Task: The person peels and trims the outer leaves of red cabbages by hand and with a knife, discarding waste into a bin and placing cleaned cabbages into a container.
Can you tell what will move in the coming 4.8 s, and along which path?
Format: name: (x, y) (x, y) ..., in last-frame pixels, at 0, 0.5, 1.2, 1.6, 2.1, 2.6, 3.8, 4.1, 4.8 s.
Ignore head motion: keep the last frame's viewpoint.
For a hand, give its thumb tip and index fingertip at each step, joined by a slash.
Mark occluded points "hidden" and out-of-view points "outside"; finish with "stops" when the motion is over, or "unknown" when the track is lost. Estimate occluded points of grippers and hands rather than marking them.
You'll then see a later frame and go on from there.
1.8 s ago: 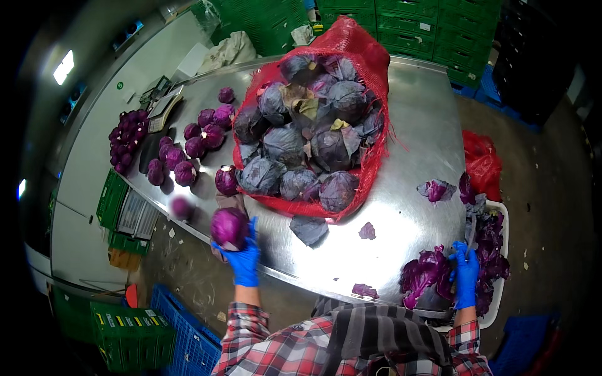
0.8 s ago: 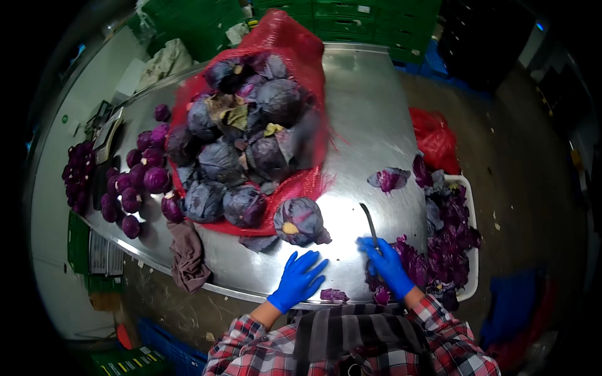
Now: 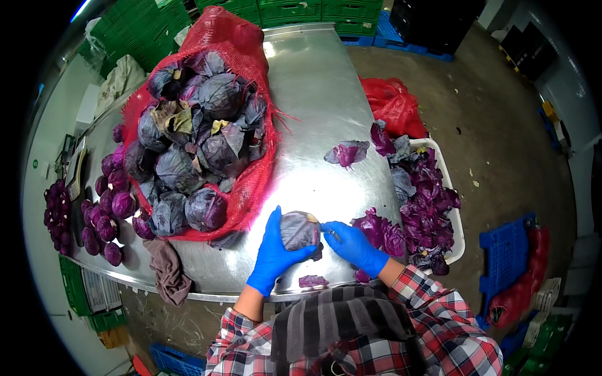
large red cabbage: (299, 232) (307, 231) (286, 254) (298, 254) (288, 261) (295, 264) (294, 232) (297, 237) (304, 234)
curved knife: (321, 227) (327, 232) (307, 231) (299, 223) (349, 220) (309, 250) (333, 201) (338, 191) (320, 208)
left hand: (312, 248)/(274, 209) (322, 247)/(281, 207) (296, 275)/(261, 239) (304, 253)/(275, 227) (277, 271)/(264, 258) (306, 277)/(271, 248) (308, 247)/(266, 217) (311, 254)/(269, 223) (319, 251)/(278, 217)
right hand: (325, 234)/(321, 221) (336, 242)/(337, 240) (310, 249)/(311, 246) (307, 246)/(306, 229) (346, 227)/(355, 207) (313, 270)/(317, 255) (314, 232)/(312, 205) (338, 206)/(335, 211) (324, 225)/(322, 229)

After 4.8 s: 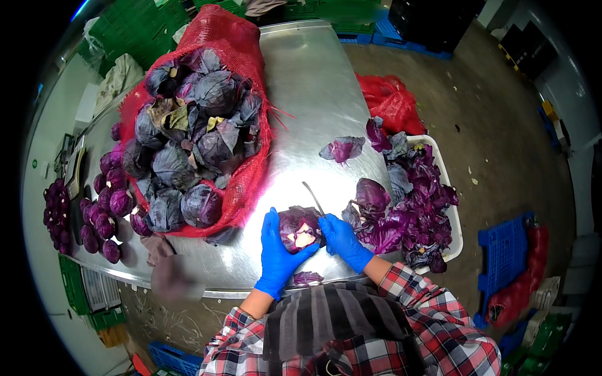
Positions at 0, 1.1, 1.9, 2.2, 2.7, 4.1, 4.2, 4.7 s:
large red cabbage: (300, 230) (303, 232) (309, 231) (294, 237) (297, 241) (298, 221) (301, 220) (310, 214)
curved knife: (316, 204) (315, 199) (318, 212) (319, 217) hidden (301, 227) (302, 221) (311, 183)
left hand: (314, 247)/(273, 213) (303, 240)/(268, 202) (325, 252)/(292, 210) (303, 262)/(277, 215) (307, 256)/(273, 214) (318, 243)/(276, 204) (323, 239)/(280, 204) (330, 237)/(292, 196)
right hand: (319, 221)/(319, 226) (319, 224)/(315, 202) (339, 201)/(343, 200) (321, 225)/(331, 200) (327, 217)/(333, 215) (311, 237)/(313, 201) (314, 230)/(316, 197) (319, 198)/(320, 198)

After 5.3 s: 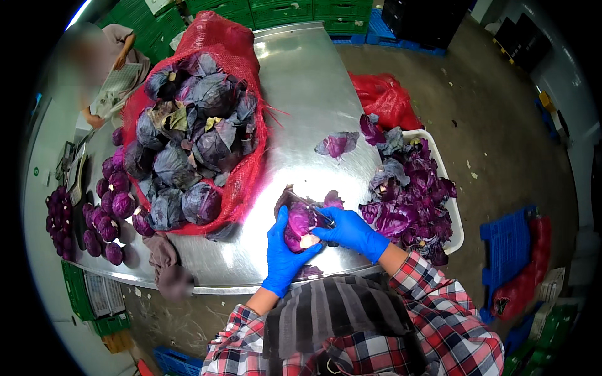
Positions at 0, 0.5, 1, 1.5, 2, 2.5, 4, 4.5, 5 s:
large red cabbage: (301, 227) (299, 237) (300, 250) (289, 252) (369, 214) (441, 207) hidden hidden hidden
red cabbage with grey outer leaves: (201, 203) (201, 203) (201, 203) (201, 203) (201, 203) (201, 203) (209, 218) (251, 246) (278, 229)
curved knife: (310, 207) (310, 219) (308, 249) (312, 238) (404, 227) (439, 263) (339, 183) (296, 229) (298, 223)
grey-purple cabbage leaf: (337, 144) (337, 144) (337, 144) (337, 144) (337, 144) (337, 144) (338, 144) (370, 148) (370, 148)
left hand: (320, 246)/(282, 212) (318, 254)/(278, 222) (316, 271)/(279, 237) (299, 276)/(259, 237) (376, 233)/(380, 184) (321, 203)/(315, 170) (186, 197)/(187, 199) (264, 258)/(227, 226) (294, 242)/(254, 211)
right hand: (313, 234)/(318, 212) (311, 245)/(320, 220) (320, 259)/(320, 238) (310, 256)/(314, 233) (389, 236)/(384, 241) (435, 257)/(433, 257) (332, 156)/(328, 161) (307, 247)/(301, 243) (312, 242)/(311, 236)

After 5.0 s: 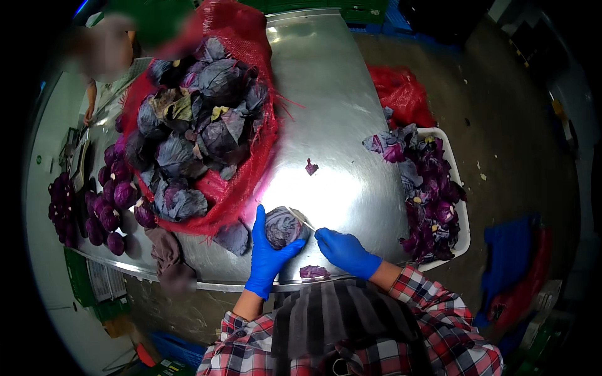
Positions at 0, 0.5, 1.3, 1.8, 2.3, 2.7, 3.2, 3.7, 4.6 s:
red cabbage with grey outer leaves: (285, 228) (284, 230) (304, 238) (298, 237) (293, 239) (291, 248) (296, 253) (297, 241) (294, 246)
curved knife: (306, 223) (298, 222) (313, 197) (322, 189) (331, 182) (330, 180) (329, 177) (311, 221) hidden
left hand: (302, 244)/(261, 209) (300, 246)/(259, 213) (315, 251)/(285, 211) (307, 252)/(281, 212) (296, 245)/(274, 213) (300, 263)/(267, 229) (301, 272)/(270, 226) (306, 260)/(272, 210) (308, 263)/(265, 224)
right hand: (319, 243)/(319, 236) (314, 239)/(313, 234) (320, 218)/(325, 209) (312, 241)/(316, 205) (336, 205)/(337, 196) (305, 245)/(302, 216) (329, 191)/(330, 190) (316, 233)/(317, 207) (323, 213)/(329, 191)

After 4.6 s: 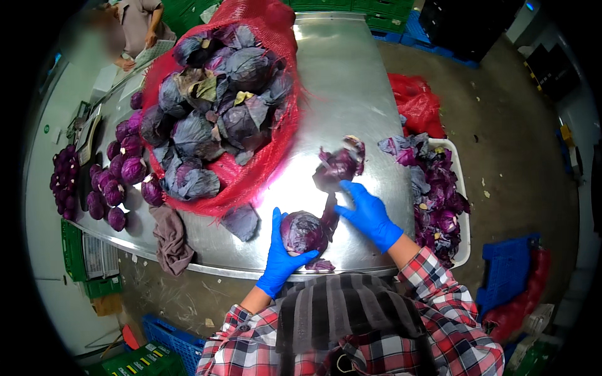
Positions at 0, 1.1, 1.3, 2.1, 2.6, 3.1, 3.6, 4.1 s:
red cabbage with grey outer leaves: (304, 235) (302, 229) (302, 232) (288, 249) (290, 252) (286, 254) (288, 235) (307, 221)
curved knife: hidden (320, 206) (324, 223) (290, 208) (283, 224) (290, 225) (369, 186) (317, 191)
left hand: (316, 253)/(277, 211) (306, 240)/(280, 210) (311, 251)/(280, 207) (302, 274)/(264, 228) (305, 275)/(264, 230) (290, 261)/(267, 232) (288, 236)/(269, 218) (322, 238)/(283, 197)
right hand: (336, 205)/(344, 184) (320, 238)/(325, 214) (325, 231)/(327, 219) (292, 241)/(291, 221) (295, 255)/(295, 235) (297, 251)/(297, 237) (356, 201)/(356, 189) (324, 216)/(323, 193)

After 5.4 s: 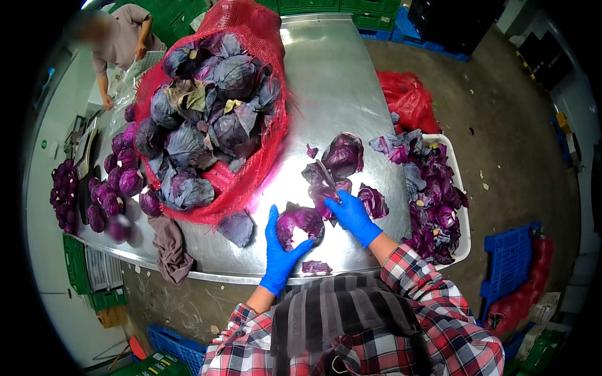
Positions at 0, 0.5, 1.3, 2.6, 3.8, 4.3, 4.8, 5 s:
red cabbage with grey outer leaves: (300, 228) (297, 244) (303, 232) (302, 242) (292, 240) (301, 228) (302, 232) (305, 234)
curved knife: (329, 180) (283, 220) hidden (319, 230) (322, 206) (300, 220) (303, 215) (305, 213)
left hand: (315, 243)/(275, 209) (316, 260)/(272, 222) (306, 232)/(283, 221) (316, 258)/(283, 219) (304, 255)/(273, 220) (311, 244)/(282, 212) (310, 249)/(281, 208) (312, 255)/(289, 205)
right hand: (329, 200)/(335, 199) (298, 251)/(295, 216) (324, 230)/(334, 209) (317, 242)/(325, 233) (312, 215)/(315, 203) (313, 230)/(314, 193) (312, 239)/(315, 210) (316, 231)/(320, 216)

